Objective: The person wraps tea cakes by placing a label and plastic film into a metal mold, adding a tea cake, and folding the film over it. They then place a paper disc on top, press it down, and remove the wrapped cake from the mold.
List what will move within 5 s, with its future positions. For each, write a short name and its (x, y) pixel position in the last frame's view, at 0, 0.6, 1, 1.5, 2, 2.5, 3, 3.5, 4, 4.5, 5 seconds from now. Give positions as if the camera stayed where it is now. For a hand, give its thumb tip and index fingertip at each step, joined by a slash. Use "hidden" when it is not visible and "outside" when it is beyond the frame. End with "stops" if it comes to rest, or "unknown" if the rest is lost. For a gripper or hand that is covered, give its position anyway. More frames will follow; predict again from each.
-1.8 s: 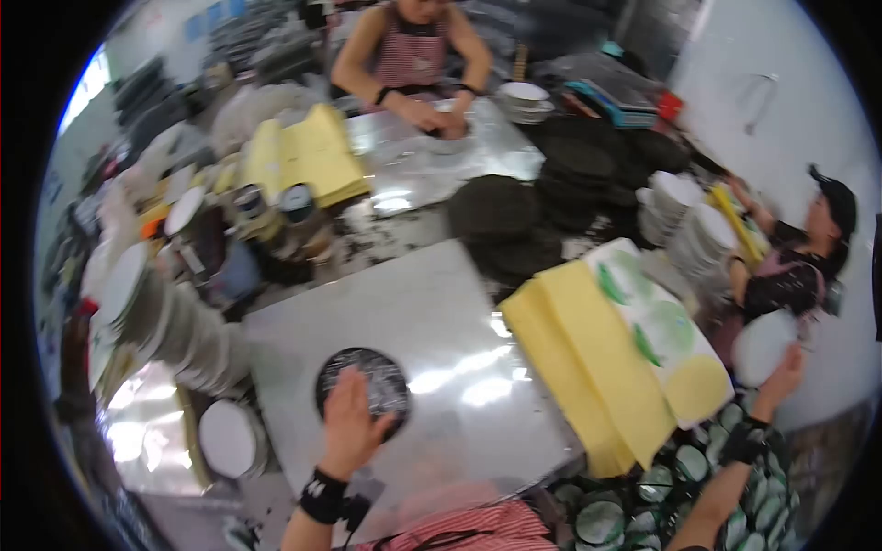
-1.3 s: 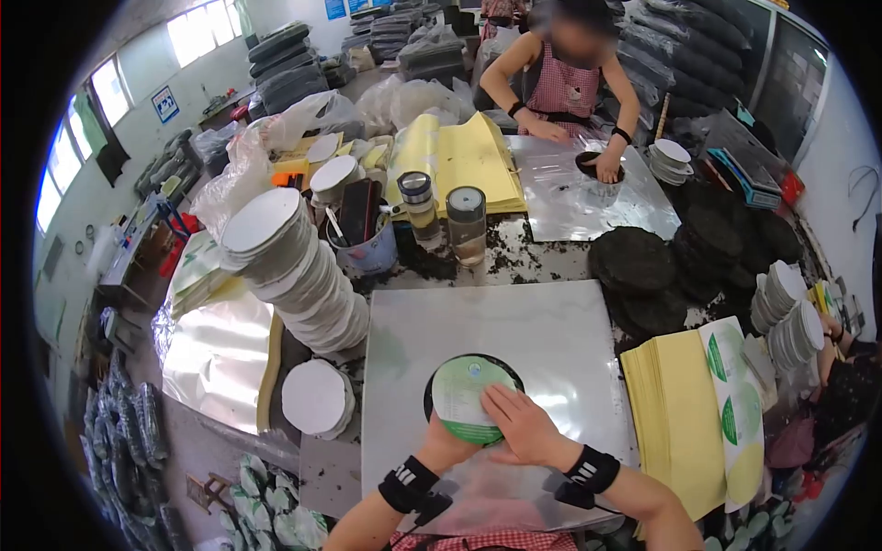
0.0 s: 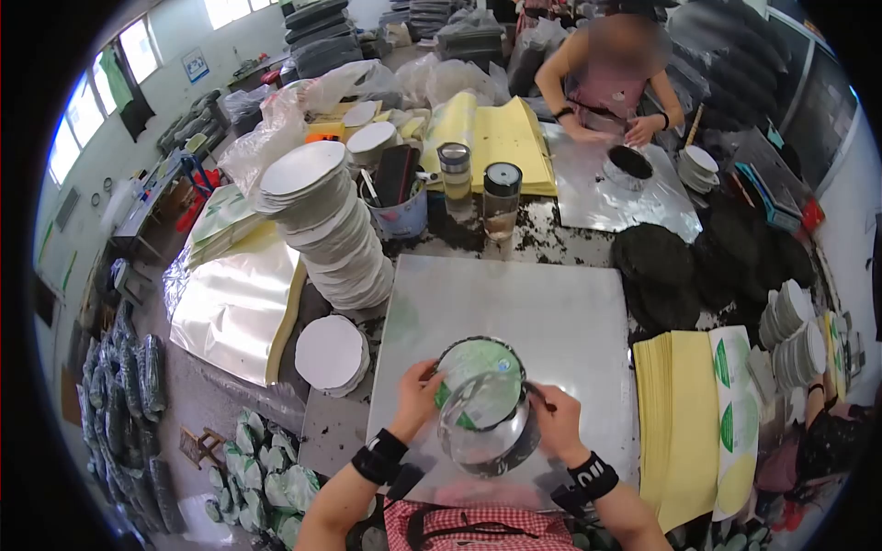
metal ring mold: (489, 424) (509, 430) (444, 448) (501, 379) stops
dark round tea cake: (652, 255) (652, 255) (652, 255) (652, 255) (652, 255) (709, 256) (655, 341) (649, 358) (605, 349) (623, 362) (616, 370)
white paper disc: (329, 351) (329, 351) (329, 351) (329, 351) (329, 351) (326, 349) (322, 348) (487, 352) (323, 350) stops
left hand: (436, 378)/(432, 364) (400, 478)/(397, 471) (398, 446)/(404, 440) (350, 378)/(342, 362) (354, 373)/(335, 350) (352, 371)/(350, 367) (352, 359)/(336, 349) (468, 408)/(474, 400) (346, 395)/(348, 386) (357, 376)/(331, 361) (351, 382)/(342, 372)
right hand: (535, 396)/(534, 383) (528, 476)/(536, 453) (483, 484)/(481, 451) (567, 525)/(557, 510) (636, 286)/(649, 262) (713, 274)/(717, 259) (685, 374)/(677, 363) (683, 385)/(675, 372) (641, 384)/(635, 377) (658, 396)/(650, 388) (658, 398)/(651, 389)

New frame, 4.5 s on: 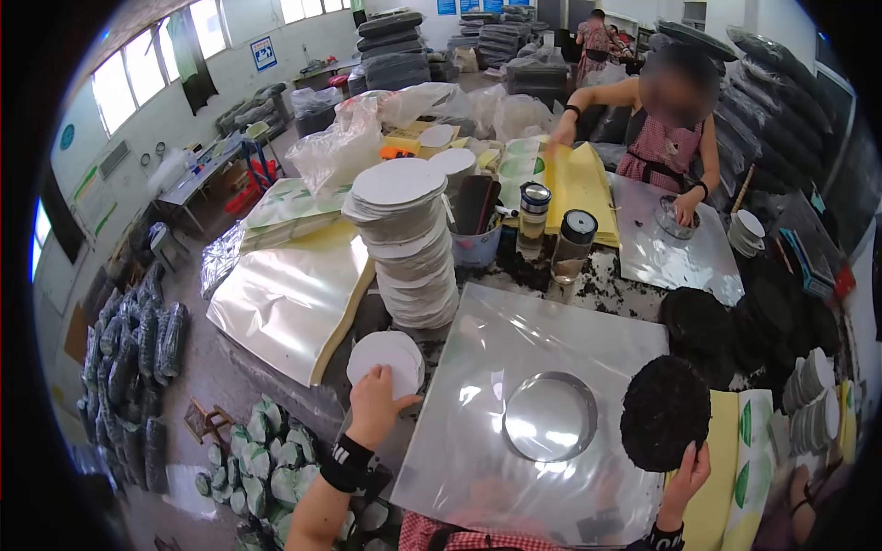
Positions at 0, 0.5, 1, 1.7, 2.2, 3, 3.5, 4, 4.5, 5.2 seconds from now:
dark round tea cake: (666, 412) (658, 419) (656, 419) (681, 409) (557, 408) (549, 412) (548, 413) (558, 418) stops
white paper disc: (383, 365) (380, 367) (381, 366) (567, 408) hidden hidden hidden hidden hidden hidden
left hand: (413, 394)/(388, 376) (407, 399)/(399, 388) (398, 401)/(392, 374) (541, 451)/(556, 437) (533, 439)/(545, 392) (531, 433)/(545, 393) (456, 501)/(459, 495) (543, 459)/(541, 433) (542, 434)/(544, 415) (558, 431)/(552, 394)
right hand: (694, 445)/(687, 438) (694, 447)/(687, 439) (693, 446)/(685, 441) (707, 443)/(703, 429) (567, 431)/(581, 382) (555, 423)/(561, 389) (543, 437)/(558, 396) (641, 443)/(652, 427) (567, 416)/(591, 385) (596, 404)/(586, 393)

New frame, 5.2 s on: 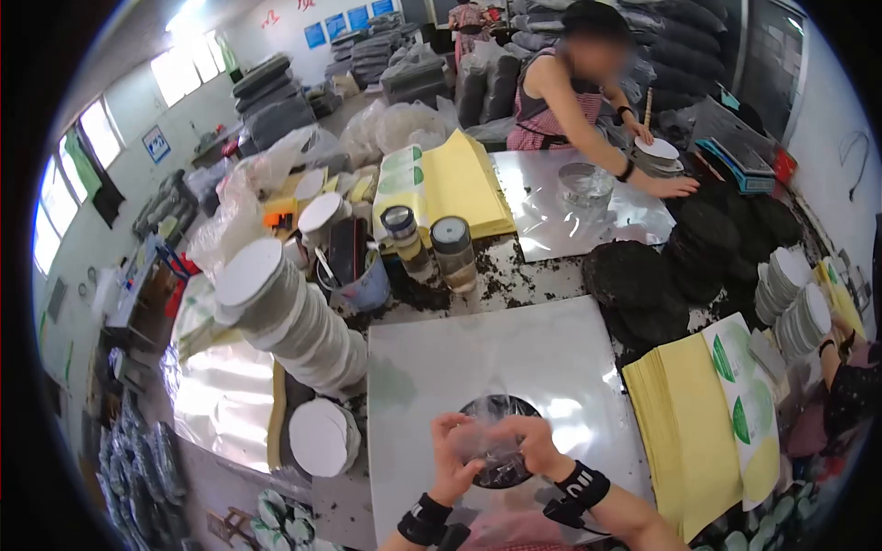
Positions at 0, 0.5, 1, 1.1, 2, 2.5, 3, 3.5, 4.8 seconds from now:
metal ring mold: (499, 442) (499, 442) (499, 442) (499, 442) (499, 442) (499, 442) (507, 464) (509, 470) (490, 437)
dark round tea cake: (499, 441) (499, 441) (499, 441) (499, 441) (499, 441) (499, 441) (492, 449) outside hidden
round green label: (752, 412) (752, 412) (752, 412) (752, 412) (488, 444) (494, 439) (493, 450) outside hidden
clear plastic film sheet: (493, 438) (495, 436) (495, 438) (495, 438) (495, 438) (495, 438) (493, 448) outside hidden
left hand: (491, 455)/(470, 422) (503, 462)/(499, 425) (513, 465)/(494, 422) (512, 465)/(494, 422) (515, 471)/(509, 437) (500, 454)/(489, 423) (454, 467)/(448, 455) (347, 546)/(348, 540) (360, 478)/(351, 461)
right hand: (516, 422)/(502, 413) (513, 447)/(506, 436) (735, 436)/(738, 422) (734, 436)/(737, 423) (498, 460)/(504, 419) (475, 457)/(468, 418) (549, 433)/(543, 422) (551, 462)/(550, 446) (551, 545)/(544, 528)

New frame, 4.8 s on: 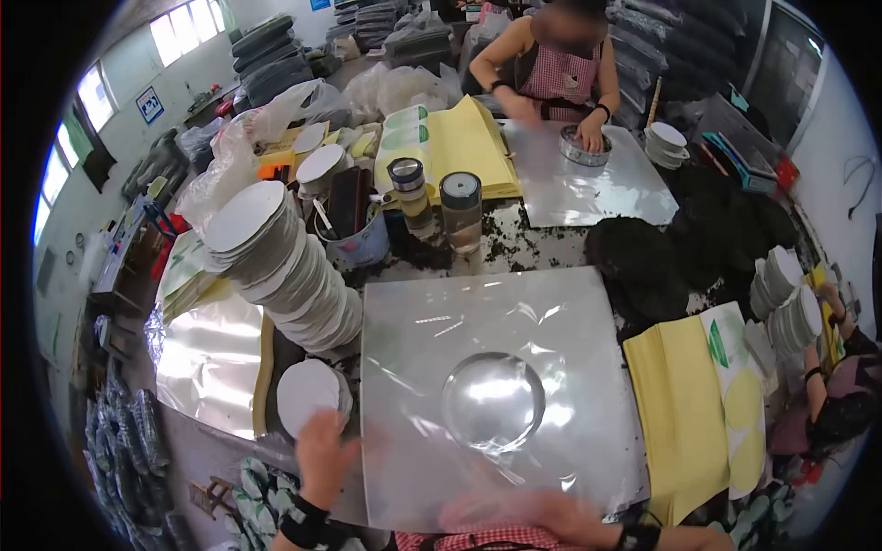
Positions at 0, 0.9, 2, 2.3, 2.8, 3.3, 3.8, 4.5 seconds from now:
dark round tea cake: (628, 249) (629, 248) (492, 400) (492, 402) (496, 402) (494, 405) (496, 417) (496, 417)
white paper disc: (309, 395) (496, 397) hidden hidden hidden hidden hidden hidden
left hand: (353, 446)/(343, 427) (479, 442)/(496, 426) (476, 413)/(476, 375) (482, 425)/(479, 382) (450, 423)/(448, 399) (464, 546)/(479, 533) (501, 453)/(486, 424) (508, 456)/(483, 425)
right hand: (546, 521)/(540, 502) (667, 267)/(665, 277) (508, 396)/(502, 370) (502, 405)/(502, 378) (479, 434)/(464, 385) (475, 435)/(465, 386) (550, 331)/(561, 309) (630, 403)/(631, 384)

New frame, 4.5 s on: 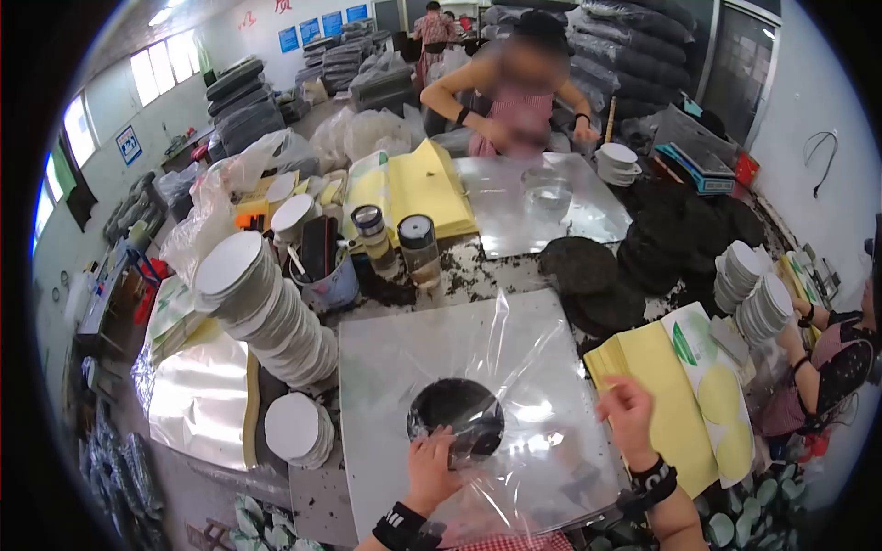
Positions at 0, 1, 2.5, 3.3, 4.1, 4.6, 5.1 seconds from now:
metal ring mold: (455, 423) (455, 423) (455, 423) (455, 423) (446, 445) (476, 482) (479, 473)
dark round tea cake: (455, 422) (455, 422) (455, 422) (455, 422) (441, 440) (415, 459) hidden
round green label: (692, 336) (692, 336) (693, 333) (461, 437) (447, 440) (419, 461) hidden
clear plastic film sheet: (466, 420) (461, 428) (459, 436) (459, 436) (450, 444) (421, 458) hidden
left hand: (481, 469)/(453, 441) (469, 441)/(442, 403) (486, 458)/(464, 418) (484, 460)/(481, 432) (485, 458)/(458, 418) (382, 446)/(381, 439) (394, 532)/(386, 528)
right hand: (588, 407)/(586, 390) (479, 417)/(477, 394) (675, 355)/(677, 348) (480, 479)/(481, 461) (464, 416)/(461, 397) (514, 444)/(505, 431) (511, 510)/(516, 484)

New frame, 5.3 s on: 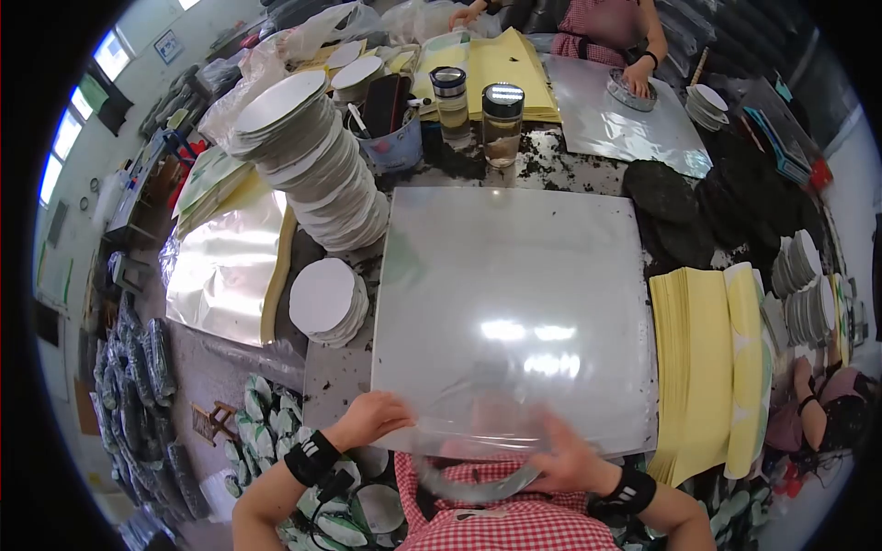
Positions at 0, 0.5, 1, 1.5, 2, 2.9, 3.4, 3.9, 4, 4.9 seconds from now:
metal ring mold: (478, 448) (516, 316) stops
dark round tea cake: (660, 191) (660, 191) (660, 191) (677, 177) (653, 264) (630, 294) (632, 292) (519, 302) (517, 307) (514, 313)
white paper disc: (322, 295) (322, 295) (322, 295) (324, 292) (323, 297) (317, 299) (512, 296) hidden hidden hidden
left hand: (407, 421)/(408, 416) (379, 354)/(375, 333) (354, 314)/(332, 293) (363, 305)/(333, 287) (357, 304)/(346, 294) (349, 318)/(337, 308) (490, 356)/(504, 338) (491, 345)/(501, 314) (499, 339)/(501, 282) (453, 451)/(455, 435)
right hand: (516, 481)/(529, 456) (542, 418)/(548, 392) (610, 373)/(614, 360) (682, 210)/(684, 194) (701, 293)/(692, 282) (682, 319)/(675, 309) (680, 319)/(671, 304) (532, 358)/(539, 291) (533, 335)/(538, 271) (522, 349)/(530, 303)

